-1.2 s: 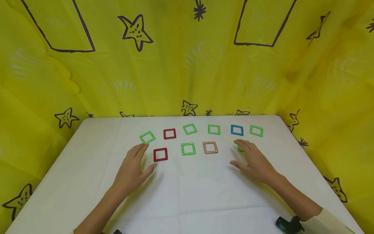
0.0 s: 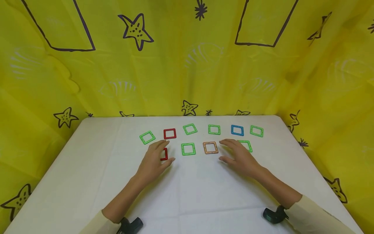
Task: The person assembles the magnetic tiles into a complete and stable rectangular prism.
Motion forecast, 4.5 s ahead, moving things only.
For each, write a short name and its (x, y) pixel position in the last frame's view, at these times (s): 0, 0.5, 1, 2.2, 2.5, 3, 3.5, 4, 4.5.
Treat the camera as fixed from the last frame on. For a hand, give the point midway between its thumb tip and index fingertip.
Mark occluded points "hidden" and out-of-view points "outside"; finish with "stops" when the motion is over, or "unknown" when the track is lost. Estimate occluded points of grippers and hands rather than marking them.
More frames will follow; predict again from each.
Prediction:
left hand: (174, 151) (179, 150) (181, 149) (187, 150) (188, 149) (190, 149) stops
right hand: (222, 150) (220, 148) (218, 147) (215, 147) (214, 147) (213, 148) stops

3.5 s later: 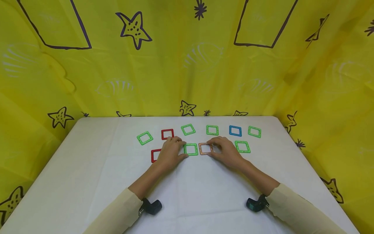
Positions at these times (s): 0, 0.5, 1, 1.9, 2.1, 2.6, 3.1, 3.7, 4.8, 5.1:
red square magnetic tile: (157, 155) (157, 155) (157, 155) (157, 155) (157, 155) (157, 155) (159, 156) (161, 154) (167, 148) (169, 147)
left hand: (190, 150) (191, 150) (190, 150) (181, 152) (177, 153) (167, 155) (162, 156) (165, 154) (172, 149) (173, 149)

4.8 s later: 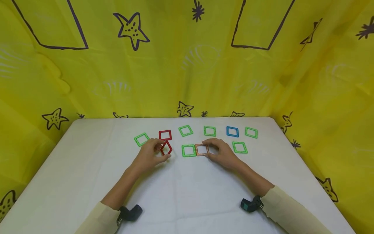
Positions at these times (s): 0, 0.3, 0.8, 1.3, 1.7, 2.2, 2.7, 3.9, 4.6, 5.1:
red square magnetic tile: (166, 149) (168, 148) (171, 147) (173, 147) (176, 146) (179, 146) stops
left hand: (169, 151) (171, 150) (174, 149) (177, 150) (179, 148) (183, 147) stops

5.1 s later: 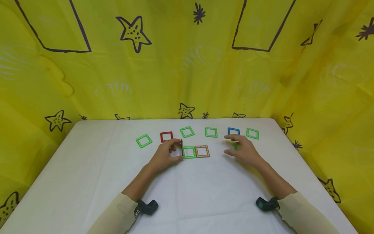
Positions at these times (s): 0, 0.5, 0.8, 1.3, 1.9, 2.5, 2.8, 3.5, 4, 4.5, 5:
green square magnetic tile: (238, 147) (238, 147) (238, 147) (241, 149) (242, 149) (240, 148) (239, 148) (236, 149) (230, 150) (222, 148) (213, 150)
right hand: (227, 144) (241, 145) (244, 147) (245, 148) (246, 149) (247, 148) (248, 147) (246, 148) (239, 148) (231, 148) (221, 149)

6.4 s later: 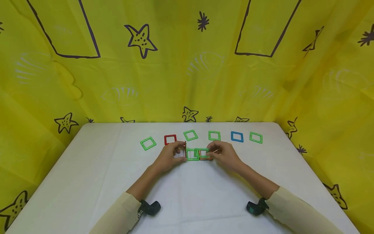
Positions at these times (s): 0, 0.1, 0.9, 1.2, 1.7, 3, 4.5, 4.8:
green square magnetic tile: (202, 153) (201, 153) (197, 154) (196, 154) stops
right hand: (209, 153) (209, 154) (206, 154) (204, 155) (202, 155) (201, 156) (214, 140) (217, 138)

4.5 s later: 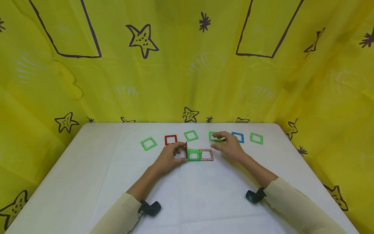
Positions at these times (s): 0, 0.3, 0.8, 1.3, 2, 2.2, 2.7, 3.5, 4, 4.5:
right hand: (215, 141) (217, 138) (220, 136) (220, 135) (220, 136) (220, 136) (221, 136) (222, 138) (221, 140) (220, 142)

